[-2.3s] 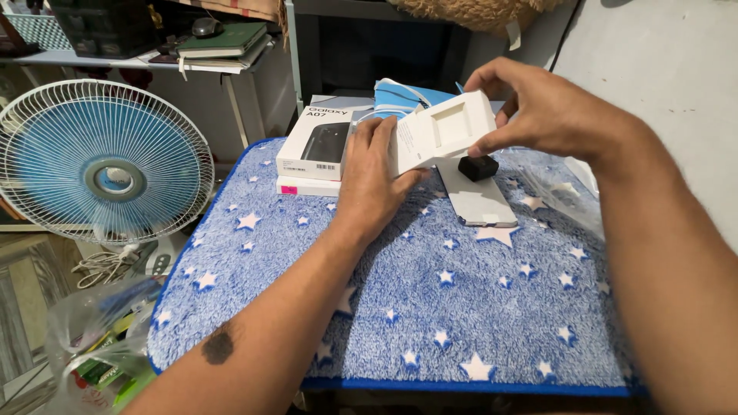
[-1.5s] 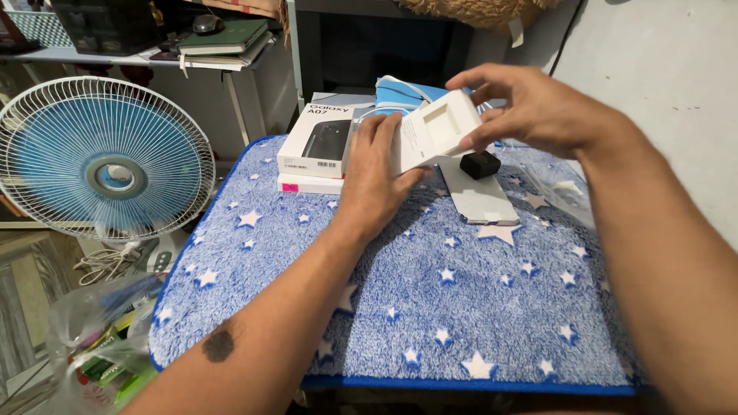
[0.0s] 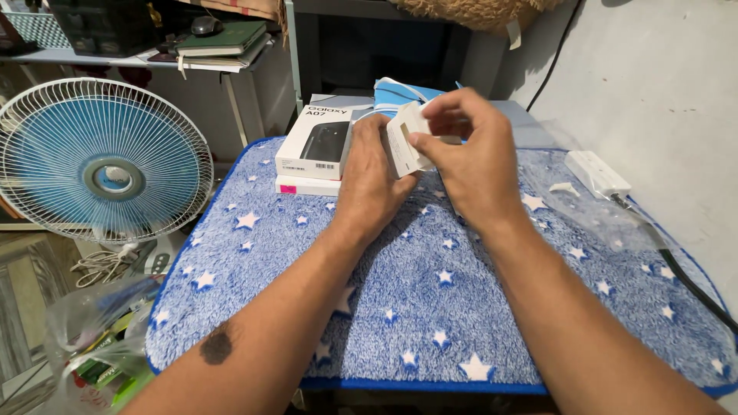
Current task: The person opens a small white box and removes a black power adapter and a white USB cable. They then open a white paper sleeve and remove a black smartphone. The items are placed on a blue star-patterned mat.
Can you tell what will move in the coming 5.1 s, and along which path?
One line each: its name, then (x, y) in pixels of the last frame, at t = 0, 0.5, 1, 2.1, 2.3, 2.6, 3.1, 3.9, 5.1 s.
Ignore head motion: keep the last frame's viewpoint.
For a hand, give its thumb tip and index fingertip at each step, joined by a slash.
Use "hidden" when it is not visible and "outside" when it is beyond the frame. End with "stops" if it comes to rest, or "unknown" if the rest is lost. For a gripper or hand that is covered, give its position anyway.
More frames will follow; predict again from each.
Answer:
small white charger box: (409, 139) (403, 134) (412, 139) (417, 146) (417, 147) (422, 148) (408, 146) (432, 154) (428, 178)
left hand: (416, 174)/(386, 118) (412, 172)/(380, 115) (415, 175)/(385, 118) (421, 178)/(403, 114) (422, 179)/(403, 113) (429, 182)/(409, 115) (415, 175)/(388, 112) (440, 162)/(410, 103) (411, 145)/(410, 140)
right hand: (408, 137)/(421, 117) (399, 144)/(399, 124) (419, 133)/(426, 123) (438, 138)/(436, 135) (438, 147)/(438, 140) (435, 146)/(440, 143) (428, 134)/(417, 128) (463, 147)/(459, 130) (451, 162)/(447, 151)

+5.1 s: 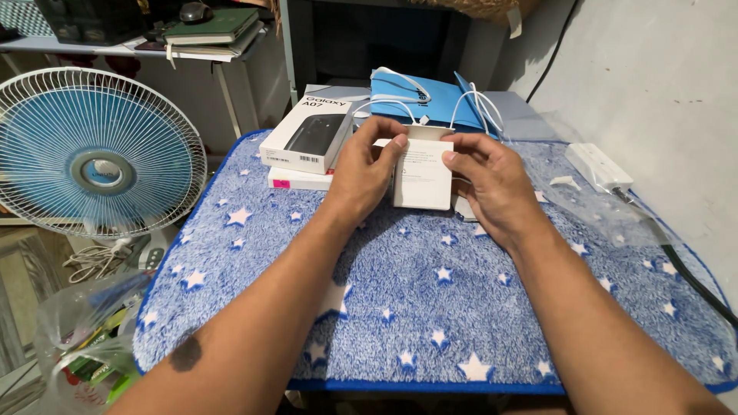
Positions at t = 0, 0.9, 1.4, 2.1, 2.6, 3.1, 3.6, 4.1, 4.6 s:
left hand: (405, 138)/(405, 132) (403, 133)/(401, 137) (403, 137)/(401, 138) (403, 139)/(398, 140) (401, 141)/(399, 138) (403, 141)/(398, 138) (402, 134)/(398, 138) (395, 143)/(392, 141) (390, 138)/(383, 142)
right hand: (447, 155)/(442, 144) (445, 156)/(451, 133) (439, 159)/(440, 132) (441, 145)/(437, 137) (440, 146)/(439, 138) (444, 145)/(443, 138) (439, 144)/(437, 137) (434, 141)/(436, 135) (435, 138)/(441, 127)

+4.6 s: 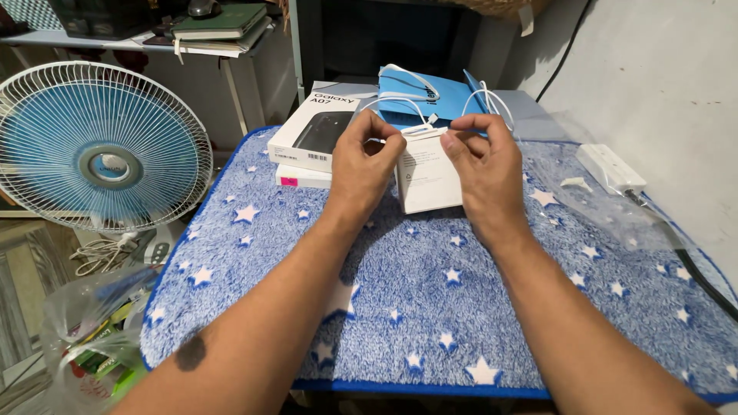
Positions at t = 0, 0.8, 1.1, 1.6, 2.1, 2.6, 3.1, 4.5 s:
small white charger box: (429, 173) (440, 150) (440, 151) (440, 151) (440, 152) (441, 152) (442, 154) (435, 154)
left hand: (399, 136)/(392, 140) (410, 131)/(403, 131) (412, 135)/(405, 139) (412, 135)/(407, 139) (415, 137)/(410, 144) (418, 138)/(408, 144) (420, 146)/(411, 145) (418, 134)/(420, 138)
right hand: (445, 137)/(452, 126) (420, 186)/(446, 124) (420, 186)/(447, 124) (418, 188)/(447, 124) (418, 191)/(448, 124) (418, 189)/(452, 123) (422, 187)/(451, 125) (415, 190)/(444, 121)

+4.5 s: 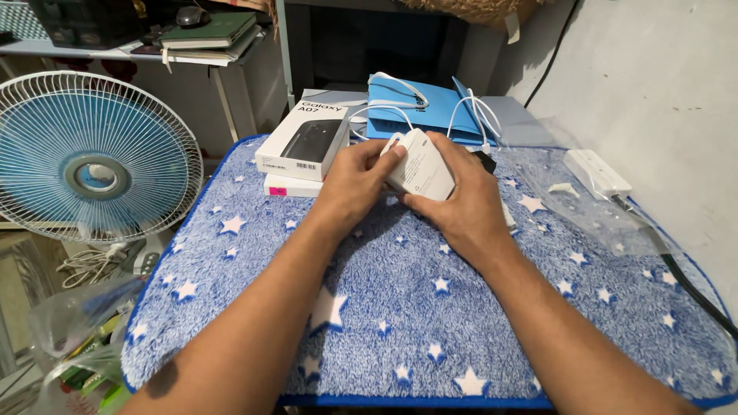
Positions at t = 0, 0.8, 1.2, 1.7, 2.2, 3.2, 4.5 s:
small white charger box: (421, 166) (420, 168) (422, 168) (420, 169) (420, 169) (420, 169) (452, 138)
left hand: (404, 147)/(407, 150) (393, 132)/(407, 158) (408, 154)/(408, 151) (402, 157)/(411, 154) (403, 159)/(413, 155) (402, 158)/(412, 157) (420, 155)/(411, 147)
right hand: (402, 202)/(428, 133) (403, 202)/(428, 132) (405, 202)/(429, 134) (404, 199)/(417, 123) (407, 201)/(417, 128) (406, 199)/(418, 128) (459, 138)/(456, 120)

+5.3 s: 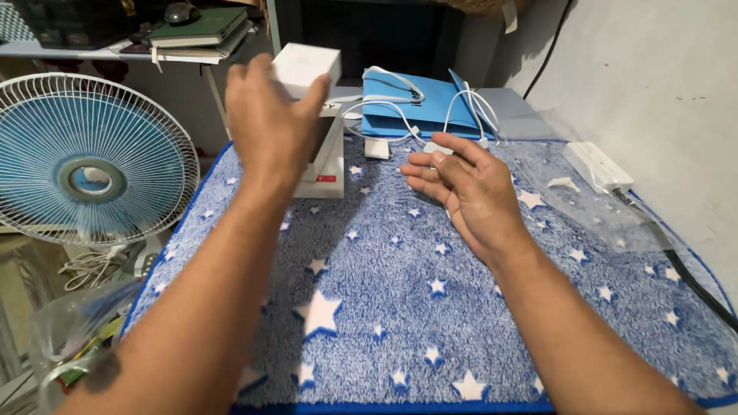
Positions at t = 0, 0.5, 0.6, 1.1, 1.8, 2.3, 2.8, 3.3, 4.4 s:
small white charger box: (307, 68) (308, 105) (308, 105) (303, 112) stops
black power adapter: (478, 164) (478, 164) (478, 164) (478, 164) (478, 164) (472, 162) (460, 159) (476, 162) hidden
phone in white paper sleeve: (436, 150) (436, 150) (436, 150) (436, 150) (436, 150) (463, 190) (449, 180) (420, 184) (413, 184)
left hand: (324, 83)/(271, 70) (330, 113)/(282, 108) (331, 111)/(280, 108) (354, 187)/(277, 109) (376, 150)/(342, 122) (450, 186)/(431, 179) (439, 176)/(430, 168) (407, 179)/(389, 182) (399, 180)/(381, 174)
right hand: (440, 152)/(432, 137) (440, 154)/(426, 143) (440, 154)/(427, 143) (438, 152)/(426, 143) (486, 141)/(495, 133) (467, 173)/(491, 149) (456, 165)/(471, 154) (489, 172)/(482, 144) (419, 138)/(402, 128)

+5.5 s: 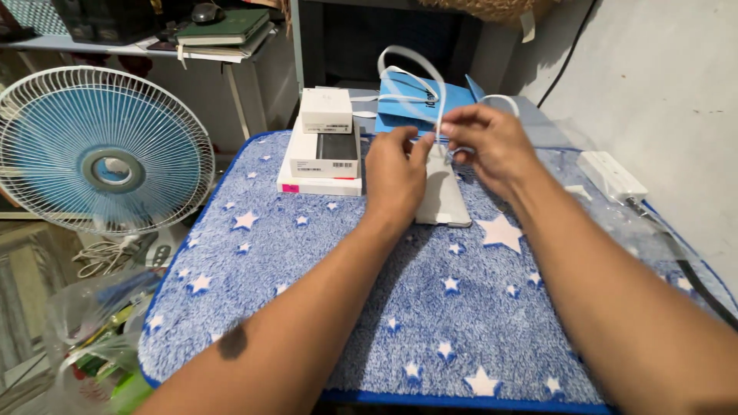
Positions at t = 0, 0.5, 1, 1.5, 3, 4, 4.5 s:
black power adapter: hidden (497, 164) (493, 169) (470, 152) (463, 148) stops
white USB cable: (438, 86) (422, 108) (416, 111) (418, 110) (424, 116) stops
left hand: (428, 137)/(414, 133) (412, 131)/(411, 135) (409, 130)/(408, 136) (417, 135)/(410, 135) (443, 138)/(439, 137) (438, 140)/(435, 140) (437, 141)/(435, 140)
right hand: (447, 127)/(445, 118) (509, 164)/(509, 143) (490, 189)/(491, 157) (492, 125)/(461, 142) (478, 141)/(462, 135) (473, 142)/(464, 134) (472, 142)/(466, 133)

